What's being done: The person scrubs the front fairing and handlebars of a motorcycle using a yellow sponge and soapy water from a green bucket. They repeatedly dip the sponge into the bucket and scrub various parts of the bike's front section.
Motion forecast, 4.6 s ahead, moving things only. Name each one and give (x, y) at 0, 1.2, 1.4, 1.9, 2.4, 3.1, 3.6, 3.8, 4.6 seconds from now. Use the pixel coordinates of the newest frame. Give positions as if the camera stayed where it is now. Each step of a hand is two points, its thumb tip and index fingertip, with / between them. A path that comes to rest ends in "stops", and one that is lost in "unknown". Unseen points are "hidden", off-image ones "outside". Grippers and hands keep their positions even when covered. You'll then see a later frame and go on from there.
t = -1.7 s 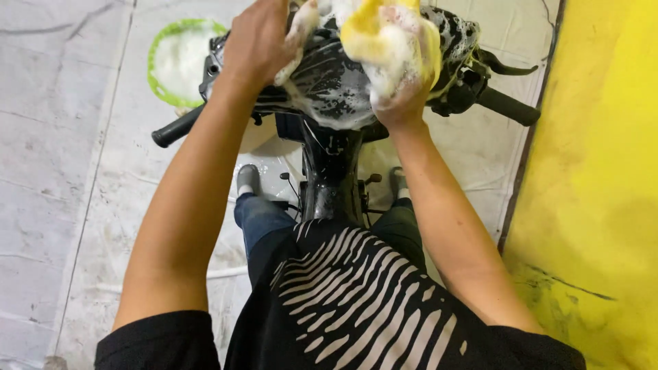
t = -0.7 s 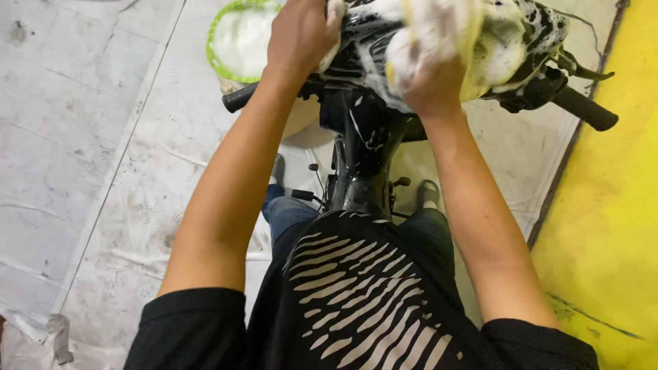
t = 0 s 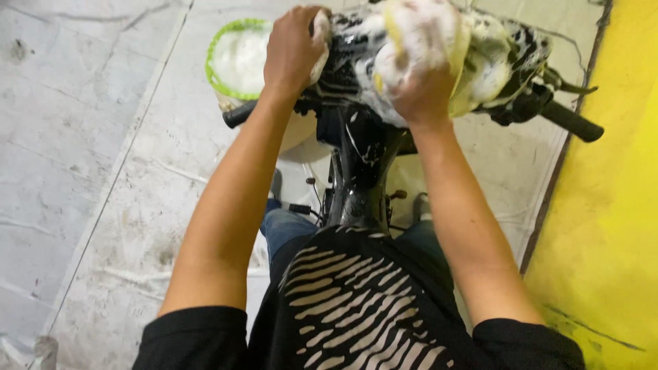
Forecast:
yellow sponge: (419, 43) (379, 38) (367, 52) (342, 61) (362, 54) (361, 22) (470, 62) (441, 53) (359, 19)
black motorcycle handlebars with fairing: (422, 67) (420, 60) (427, 59) (419, 59) (418, 61) (420, 60) (411, 61) (410, 59) (417, 60)
left hand: (322, 26)/(327, 9) (314, 9)/(308, 12) (311, 0)/(305, 1) outside/(304, 20) (282, 17)/(304, 29) (291, 18)/(298, 24) (288, 21)/(299, 28) (287, 16)/(297, 25) (286, 21)/(296, 31)
right hand: (401, 43)/(398, 12) (353, 43)/(353, 29) (333, 67)/(332, 59) (327, 83)/(308, 59) (344, 57)/(336, 53) (360, 29)/(360, 39) (454, 79)/(461, 42) (411, 63)/(440, 23) (347, 22)/(355, 30)

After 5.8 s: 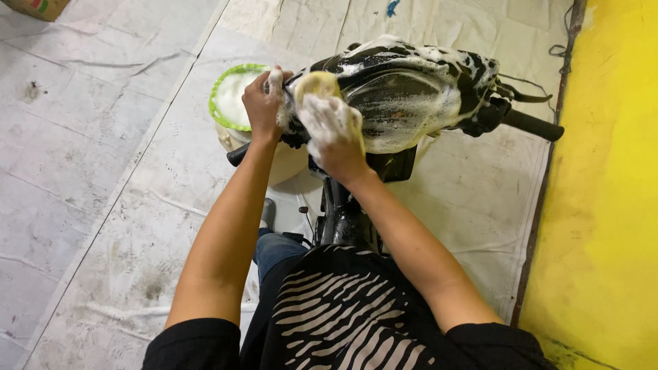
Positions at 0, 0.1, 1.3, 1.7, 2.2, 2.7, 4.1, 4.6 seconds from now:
yellow sponge: (325, 103) (351, 134) (324, 173) (317, 153) (299, 127) (307, 167) (450, 87) (465, 109)
left hand: (277, 66)/(292, 74) (280, 70)/(292, 79) (282, 75)/(290, 79) (285, 78)/(290, 80) (281, 76)/(291, 79) (282, 80)/(287, 82) (398, 78)/(388, 42) (411, 76)/(382, 37)
right hand: (317, 129)/(307, 112) (341, 147)/(333, 135) (333, 163)/(336, 145) (310, 150)/(310, 148) (289, 142)/(293, 133) (297, 166)/(302, 168) (448, 88)/(431, 85) (457, 119)/(450, 111)

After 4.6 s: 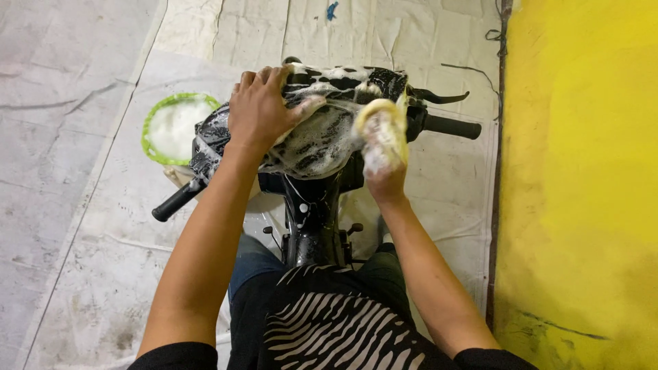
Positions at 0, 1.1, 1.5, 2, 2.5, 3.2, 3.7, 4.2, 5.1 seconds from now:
yellow sponge: (381, 128) (367, 90) (310, 116) (291, 130) (336, 120) (305, 158) (330, 124) (308, 143) (351, 120)
left hand: (323, 102)/(289, 64) (303, 92)/(299, 71) (274, 91)/(268, 90) (262, 80)/(270, 82) (270, 98)/(265, 83) (292, 107)/(269, 77) (289, 106)/(271, 77) (282, 108)/(272, 78) (312, 131)/(278, 95)
right hand: (376, 138)/(368, 131) (350, 83)/(351, 72) (298, 121)/(290, 110) (278, 152)/(271, 134) (326, 136)/(336, 107) (297, 173)/(285, 157) (318, 144)/(319, 118) (298, 157)/(293, 147) (331, 128)/(337, 112)

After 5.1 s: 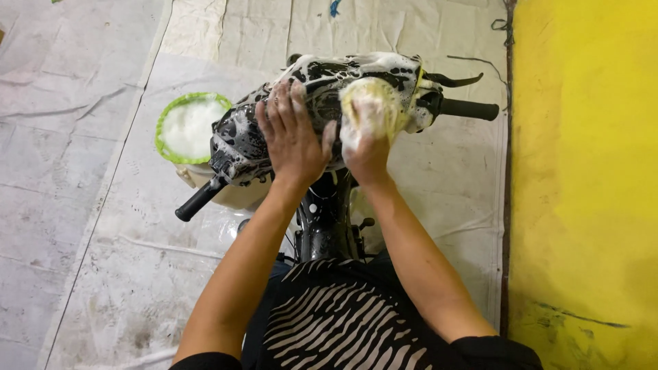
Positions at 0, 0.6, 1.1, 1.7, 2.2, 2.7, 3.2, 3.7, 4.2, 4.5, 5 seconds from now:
yellow sponge: (370, 108) (416, 112) (380, 52) (281, 69) (357, 47) (278, 71) (315, 138) (276, 95) (269, 140) (231, 92) (279, 125)
left hand: (332, 121)/(297, 85) (390, 106)/(394, 73) (293, 70)/(280, 78) (255, 109)/(238, 103) (239, 174)/(209, 156) (215, 134)/(213, 119) (212, 106)/(216, 97) (210, 77)/(230, 76) (209, 85)/(233, 82) (188, 86)/(212, 114) (229, 100)/(220, 88)
right hand: (350, 117)/(356, 100) (404, 116)/(412, 97) (395, 69)/(391, 75) (293, 75)/(295, 81) (353, 55)/(352, 48) (290, 77)/(292, 82) (310, 143)/(311, 145) (267, 110)/(253, 80) (251, 147)/(248, 142) (198, 90)/(207, 103) (289, 136)/(285, 138)

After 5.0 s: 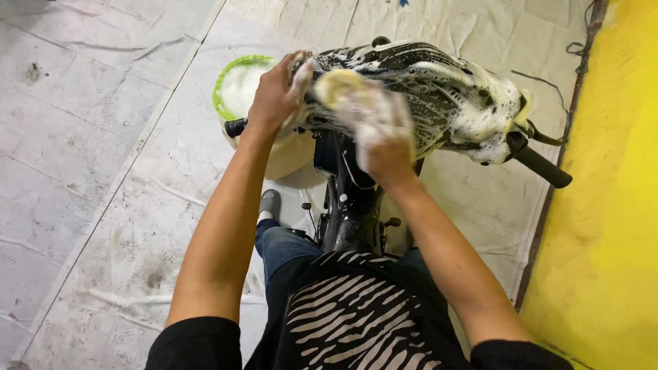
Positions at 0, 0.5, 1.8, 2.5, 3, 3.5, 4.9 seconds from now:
yellow sponge: (358, 103) (434, 56) (358, 52) (352, 106) (319, 139) (365, 110) (495, 99)
left hand: (312, 67)/(304, 54) (314, 71)/(305, 57) (296, 63)/(303, 63) (298, 58)/(304, 57) (296, 64)/(302, 59) (300, 68)/(303, 60) (321, 88)/(298, 63)
right hand: (365, 117)/(358, 118) (437, 45)/(417, 32) (370, 65)/(371, 66) (343, 136)/(344, 115) (311, 147)/(315, 142) (347, 107)/(363, 93) (483, 100)/(499, 79)

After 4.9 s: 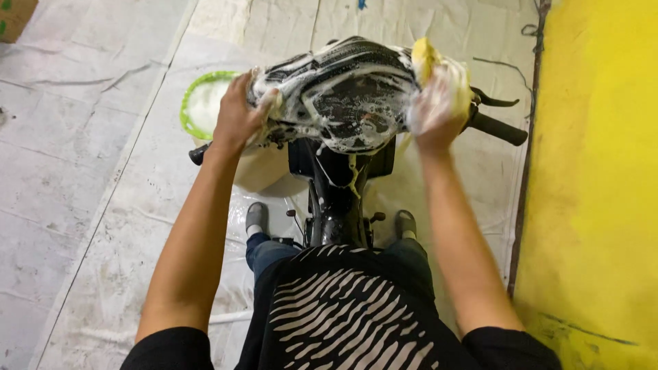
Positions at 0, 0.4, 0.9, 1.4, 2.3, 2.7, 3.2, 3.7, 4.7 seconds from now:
yellow sponge: (436, 80) (361, 109) (429, 53) (316, 50) (295, 72) (360, 107) (302, 109) (388, 39) (312, 87)
left hand: (277, 92)/(252, 72) (333, 67)/(317, 53) (277, 77)/(265, 68) (239, 73)/(248, 72) (224, 82)/(238, 86) (227, 79)/(241, 82) (242, 76)/(251, 84) (252, 81)/(259, 76) (251, 78)/(255, 74)
right hand: (424, 82)/(437, 61) (360, 119)/(359, 107) (436, 60)/(438, 61) (307, 70)/(301, 70) (268, 81)/(290, 98) (341, 118)/(347, 125) (278, 121)/(272, 112) (387, 25)/(391, 28) (297, 106)/(293, 97)

